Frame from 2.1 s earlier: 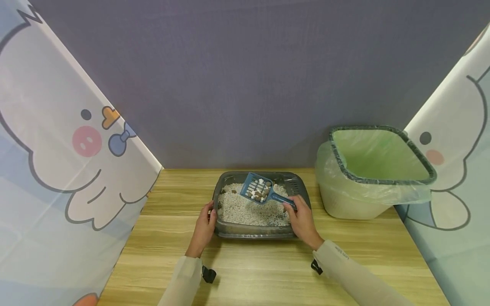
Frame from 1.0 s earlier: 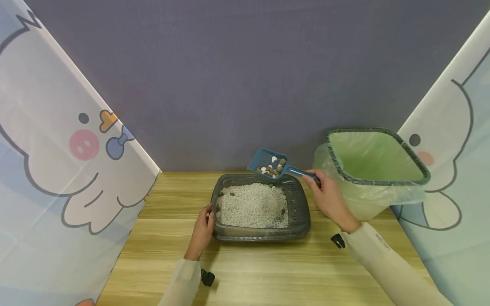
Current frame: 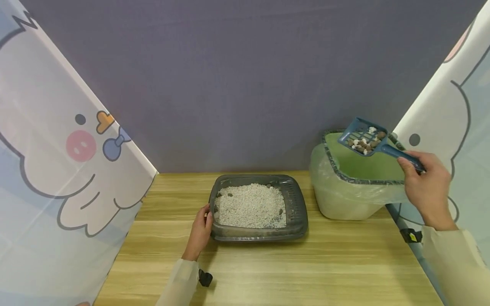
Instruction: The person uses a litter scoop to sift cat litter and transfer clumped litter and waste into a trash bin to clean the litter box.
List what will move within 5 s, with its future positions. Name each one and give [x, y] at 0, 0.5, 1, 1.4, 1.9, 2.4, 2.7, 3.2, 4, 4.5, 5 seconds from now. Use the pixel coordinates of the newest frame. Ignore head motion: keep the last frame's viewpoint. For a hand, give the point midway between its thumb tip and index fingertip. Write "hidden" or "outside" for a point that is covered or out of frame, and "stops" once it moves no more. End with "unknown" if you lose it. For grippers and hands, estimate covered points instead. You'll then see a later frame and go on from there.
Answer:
blue slotted litter scoop: [371, 140] [377, 147] [388, 136] [317, 165] [251, 213] [239, 218] [236, 217] [233, 209] [235, 201] [232, 195] [231, 201]
right hand: [410, 156] [415, 161] [425, 157] [350, 189] [266, 216] [250, 224] [247, 221] [245, 212] [249, 206] [248, 201] [251, 205]

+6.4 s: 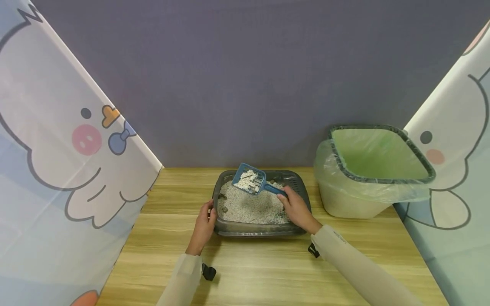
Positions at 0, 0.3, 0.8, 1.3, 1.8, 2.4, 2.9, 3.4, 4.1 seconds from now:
blue slotted litter scoop: [254, 181] [257, 179] [259, 178] [260, 185] [256, 191] [260, 184] [265, 170] [339, 131] [400, 140]
right hand: [279, 199] [281, 196] [284, 195] [283, 201] [281, 208] [283, 202] [294, 182] [380, 150] [448, 157]

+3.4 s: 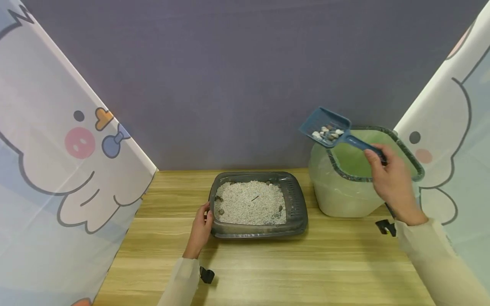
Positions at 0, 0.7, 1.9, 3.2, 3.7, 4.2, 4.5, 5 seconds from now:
blue slotted litter scoop: [334, 132] [391, 140] [274, 196] [239, 193] [243, 209] [232, 201] [232, 196] [230, 192]
right hand: [373, 149] [437, 156] [288, 195] [254, 190] [257, 214] [248, 210] [248, 198] [247, 194]

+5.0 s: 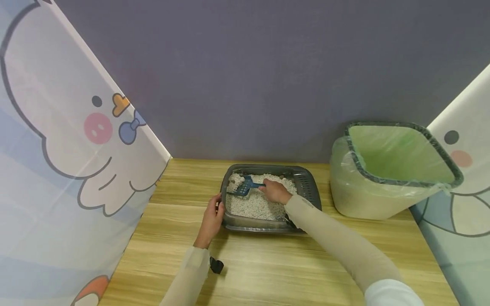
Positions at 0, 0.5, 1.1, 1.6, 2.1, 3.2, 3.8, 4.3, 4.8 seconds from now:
blue slotted litter scoop: [243, 185] [248, 185] [257, 192] [245, 189] [246, 183] [276, 176] [278, 176] [315, 145] [404, 140]
right hand: [260, 189] [268, 194] [275, 197] [263, 193] [266, 193] [299, 188] [305, 186] [350, 162] [454, 160]

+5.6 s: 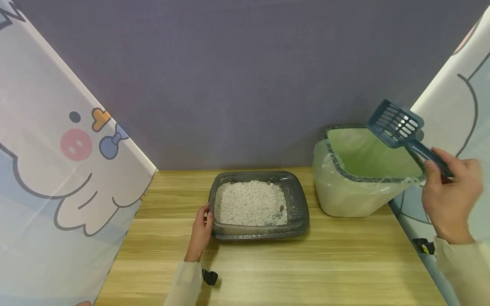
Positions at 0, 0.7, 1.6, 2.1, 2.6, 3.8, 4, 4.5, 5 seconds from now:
blue slotted litter scoop: [402, 130] [284, 191] [268, 191] [268, 189] [257, 189] [232, 192] [232, 193] [243, 200] [231, 201]
right hand: [441, 155] [306, 194] [280, 198] [281, 189] [272, 188] [248, 195] [248, 196] [259, 198] [247, 204]

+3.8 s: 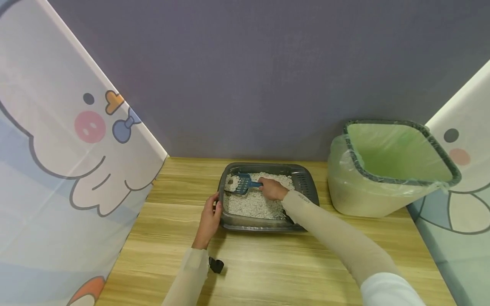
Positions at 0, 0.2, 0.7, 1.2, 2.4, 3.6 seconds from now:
blue slotted litter scoop: [242, 184] [241, 185] [252, 193] [240, 193] [273, 175] [371, 129]
right hand: [258, 188] [257, 189] [269, 192] [256, 198] [295, 186] [416, 143]

